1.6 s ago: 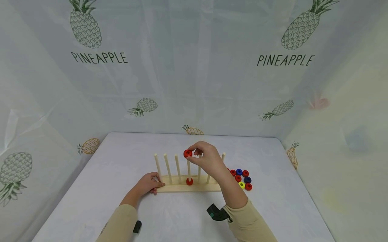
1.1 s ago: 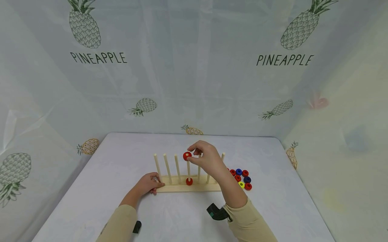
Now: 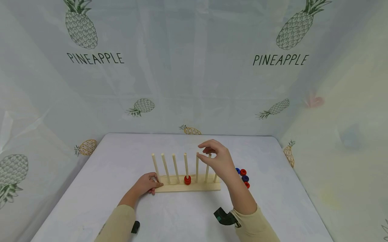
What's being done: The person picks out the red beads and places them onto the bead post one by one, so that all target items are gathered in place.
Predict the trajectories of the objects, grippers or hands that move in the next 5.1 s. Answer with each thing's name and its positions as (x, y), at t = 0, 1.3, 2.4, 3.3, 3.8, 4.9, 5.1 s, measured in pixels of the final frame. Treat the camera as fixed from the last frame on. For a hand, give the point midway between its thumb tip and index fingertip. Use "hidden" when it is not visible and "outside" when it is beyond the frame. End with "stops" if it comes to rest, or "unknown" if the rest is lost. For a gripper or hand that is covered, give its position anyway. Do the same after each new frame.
right hand: (199, 153) (222, 158) (234, 173) (236, 181) (236, 184) (232, 183) (232, 183)

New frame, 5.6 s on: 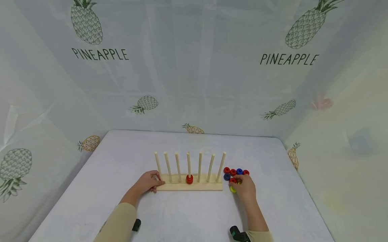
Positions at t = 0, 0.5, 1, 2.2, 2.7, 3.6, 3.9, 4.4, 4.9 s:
red ring bead: (233, 181) (233, 181) (233, 181) (235, 177) (234, 176) (225, 178) (221, 178) (212, 180) (206, 181)
right hand: (235, 184) (235, 184) (235, 184) (236, 181) (235, 180) (224, 180) (220, 181) (212, 184) (205, 184)

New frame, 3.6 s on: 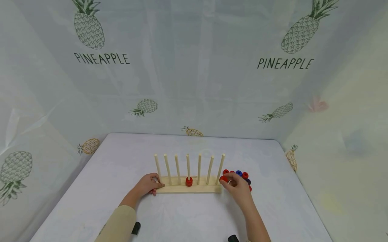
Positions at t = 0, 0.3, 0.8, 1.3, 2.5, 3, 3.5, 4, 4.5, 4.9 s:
red ring bead: (224, 179) (220, 179) (212, 181) (205, 182) (200, 168) (197, 162) (194, 158) (191, 155) stops
right hand: (223, 181) (219, 182) (211, 185) (204, 186) (199, 172) (196, 167) (193, 162) (190, 158) stops

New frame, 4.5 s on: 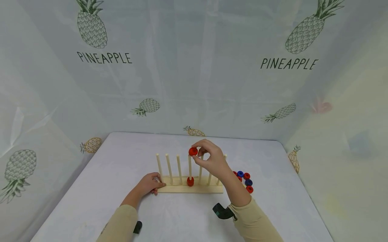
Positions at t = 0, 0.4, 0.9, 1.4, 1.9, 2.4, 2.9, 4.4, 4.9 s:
red ring bead: (193, 151) (192, 152) (191, 153) (190, 154) (190, 154) (190, 155) (189, 156) (189, 156) (191, 178)

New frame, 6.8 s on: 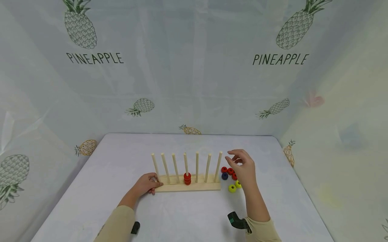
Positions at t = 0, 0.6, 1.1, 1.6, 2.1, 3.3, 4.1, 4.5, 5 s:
right hand: (229, 157) (227, 164) (227, 168) (226, 170) (225, 170) (225, 171) (225, 171) (226, 169) (228, 167)

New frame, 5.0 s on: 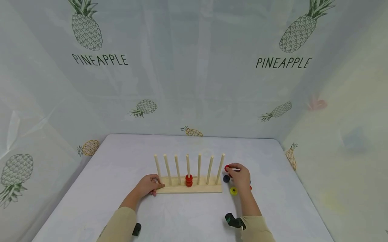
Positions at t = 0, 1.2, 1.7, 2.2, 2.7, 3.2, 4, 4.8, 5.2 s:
red ring bead: (228, 168) (232, 157) (232, 154) (230, 153) (224, 153) (217, 150) (208, 149) (198, 148) (194, 146)
right hand: (230, 169) (235, 158) (236, 154) (235, 150) (228, 151) (219, 148) (209, 148) (197, 148) (193, 147)

